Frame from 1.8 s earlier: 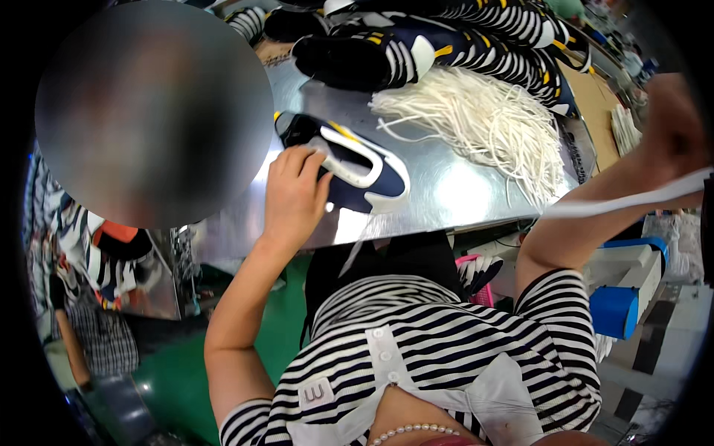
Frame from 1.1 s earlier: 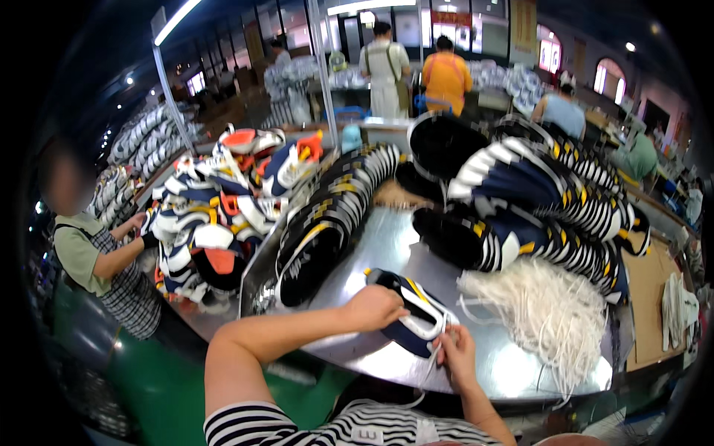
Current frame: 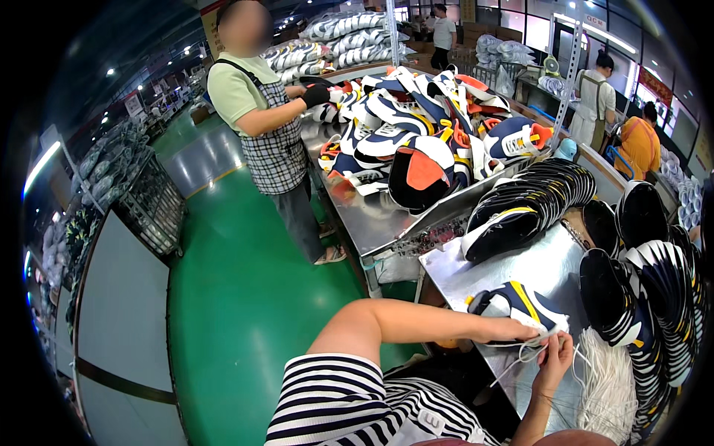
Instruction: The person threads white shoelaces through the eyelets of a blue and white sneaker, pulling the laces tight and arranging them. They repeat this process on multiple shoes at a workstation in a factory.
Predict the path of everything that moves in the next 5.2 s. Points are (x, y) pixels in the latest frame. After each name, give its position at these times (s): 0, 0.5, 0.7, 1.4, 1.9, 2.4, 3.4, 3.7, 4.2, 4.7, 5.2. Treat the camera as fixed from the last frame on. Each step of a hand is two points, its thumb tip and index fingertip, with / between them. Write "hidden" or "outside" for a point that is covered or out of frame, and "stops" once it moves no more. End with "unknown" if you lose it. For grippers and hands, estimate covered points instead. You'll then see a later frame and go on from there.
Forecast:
navy and white sneaker upper: (518, 311) (535, 312) (554, 306) (555, 315) (551, 319) (542, 326) (534, 321) (552, 319) (541, 345) (542, 342) (537, 346)
white shoelace: (527, 352) (541, 346) (607, 296) (538, 352) (532, 353) (525, 359) (532, 350) (537, 345) (532, 379) (541, 372) (538, 361)
small lacing hook tool: hidden hidden hidden (552, 351) (549, 357) (542, 360) (564, 371) (535, 368) (533, 420) (559, 362) (532, 388)
left hand: (538, 331)/(540, 342) (539, 330)/(534, 348) (555, 315)/(552, 326) (548, 328)/(549, 330) (541, 335)/(542, 336) (535, 349)/(541, 341) (515, 341)/(515, 333) (529, 338)/(532, 330) (525, 356)/(529, 349) (530, 364)/(529, 355) (533, 362)/(522, 355)
right hand: (556, 333)/(555, 332) (565, 334)/(565, 329) (635, 249)/(643, 227) (547, 341)/(544, 342) (545, 352)/(547, 349) (540, 357)/(542, 356) (557, 358)/(553, 361) (525, 360)/(521, 366) (527, 413)/(523, 411) (553, 354)/(554, 352) (532, 383)/(530, 386)

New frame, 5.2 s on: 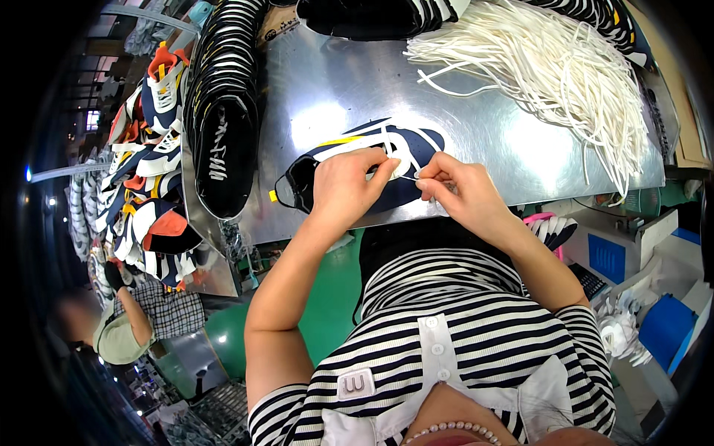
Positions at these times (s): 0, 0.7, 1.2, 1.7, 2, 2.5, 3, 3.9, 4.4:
navy and white sneaker upper: (363, 162) (351, 172) (313, 186) (320, 185) (323, 185) (371, 183) (353, 185) (371, 166) (347, 162)
white shoelace: (402, 151) (414, 194) (398, 204) (394, 209) (384, 183) (265, 179) (351, 186) (409, 146) (394, 165)
small lacing hook tool: (433, 183) (431, 184) (435, 124) (443, 131) (435, 126) (493, 124) (472, 118) hidden hidden
left hand: (395, 164)/(381, 171) (374, 193)/(382, 176) (376, 177)/(383, 181) (359, 168)/(363, 163) (366, 161)/(362, 161) (167, 225)/(167, 225) (314, 157)/(306, 153) (386, 121)/(408, 138) (365, 155)/(383, 172)
right hand: (423, 182)/(429, 182) (432, 192)/(433, 178) (405, 143)/(418, 111) (418, 141)/(430, 124) (409, 139)/(420, 124) (471, 132)/(472, 121) (447, 120)/(451, 102) (405, 125)/(406, 108) (401, 159)/(405, 134)

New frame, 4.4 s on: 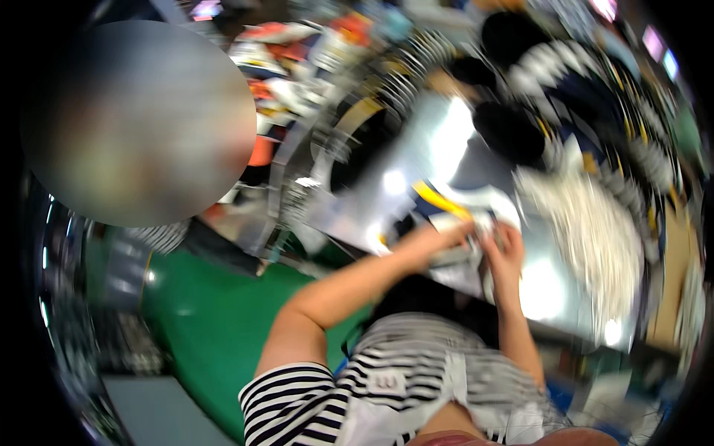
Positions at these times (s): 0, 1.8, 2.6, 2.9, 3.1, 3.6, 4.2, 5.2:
navy and white sneaker upper: (455, 217) (443, 235) (434, 227) (450, 229) (446, 224) (443, 219) (445, 219) (449, 244)
white shoelace: (477, 240) (477, 239) (456, 229) (477, 237) (465, 229) (457, 228) (458, 222) (470, 257)
small lacing hook tool: hidden hidden (479, 202) (498, 209) (477, 245) (460, 242) hidden (483, 226)
left hand: (470, 221)/(468, 239) (471, 229)/(475, 228) (429, 252)/(425, 249) (448, 244)/(448, 235) (446, 237)/(441, 217) (446, 240)/(438, 227) (449, 250)/(455, 237) (453, 256)/(443, 214)
right hand: (484, 238)/(493, 224) (493, 208)/(490, 207) (486, 209)/(486, 203) (497, 216)/(494, 210) (476, 247)/(477, 238) (460, 243)/(462, 242) (459, 235)/(465, 236) (465, 228)/(464, 224)

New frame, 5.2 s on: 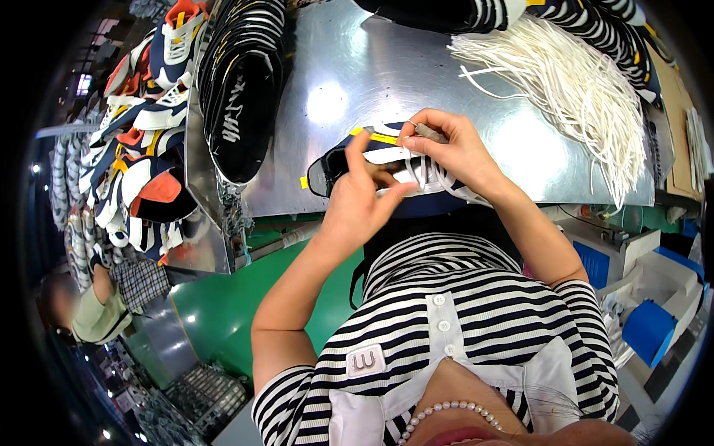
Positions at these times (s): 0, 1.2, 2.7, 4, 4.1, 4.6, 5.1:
navy and white sneaker upper: (396, 173) (399, 146) (430, 133) (414, 123) (413, 122) (413, 124) (416, 129)
white shoelace: (430, 176) (414, 153) (457, 147) (445, 121) (445, 120) (451, 118) (457, 136)
small lacing hook tool: (428, 133) hidden (491, 163) (471, 130) (467, 131) (474, 157) (458, 164)
left hand: (408, 184)/(373, 140) (394, 154)/(380, 130) (450, 157)/(444, 144) (433, 140)/(425, 128) (438, 142)/(428, 128) (440, 143)/(422, 130) (441, 161)/(426, 153)
right hand: (406, 145)/(404, 140) (424, 151)/(429, 135) (470, 170)/(467, 170) (454, 126)/(455, 118) (449, 128)/(453, 121) (466, 156)/(469, 148) (459, 163)/(460, 159)

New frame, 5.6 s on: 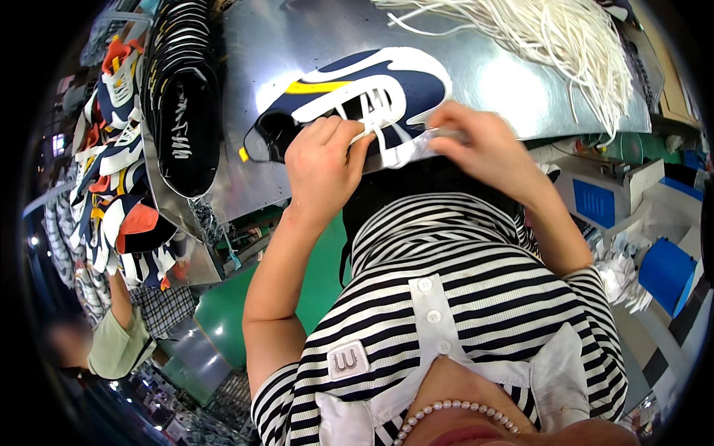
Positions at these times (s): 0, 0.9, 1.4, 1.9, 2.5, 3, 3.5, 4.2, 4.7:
navy and white sneaker upper: (351, 108) (355, 119) (348, 126) (340, 125) (340, 121) (341, 126) (345, 117) (357, 121) (366, 93)
white shoelace: (385, 128) (387, 106) (383, 122) (380, 122) (374, 127) (378, 128) (379, 119) (361, 118) (377, 81)
small lacing hook tool: (446, 135) (421, 52) (387, 83) (402, 102) (395, 105) (389, 108) (408, 80) hidden hidden
left hand: (368, 138)/(360, 134) (382, 143)/(369, 121) (366, 111)/(330, 96) (366, 116)/(334, 101) (354, 118)/(322, 107) (357, 121)/(326, 108) (357, 118)/(332, 100) (343, 112)/(331, 89) (336, 84)/(331, 66)
right hand: (432, 125)/(435, 112) (398, 54)/(394, 43) (364, 96)/(365, 93) (389, 106)/(391, 101) (368, 112)/(375, 104) (384, 109)/(391, 107) (395, 92)/(396, 78) (359, 111)/(354, 102) (372, 130)/(366, 118)

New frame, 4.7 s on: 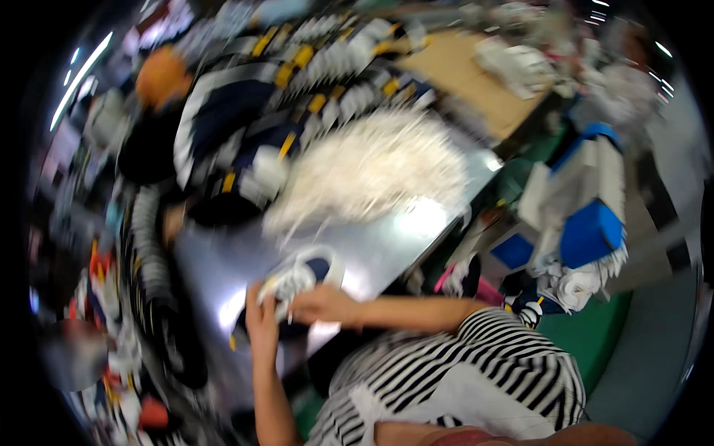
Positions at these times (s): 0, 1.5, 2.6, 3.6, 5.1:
navy and white sneaker upper: (290, 295) (288, 304) (297, 315) (176, 334) hidden
white shoelace: (292, 285) (299, 292) (310, 298) hidden hidden
small lacing hook tool: hidden (322, 300) (319, 260) hidden hidden
left hand: (269, 296)/(261, 283) (300, 316)/(288, 312) (303, 348)/(290, 342) (186, 289)/(173, 296) unknown
right hand: (301, 320)/(295, 314) (314, 307)/(317, 300) (314, 265)/(312, 259) (336, 285)/(333, 284) unknown

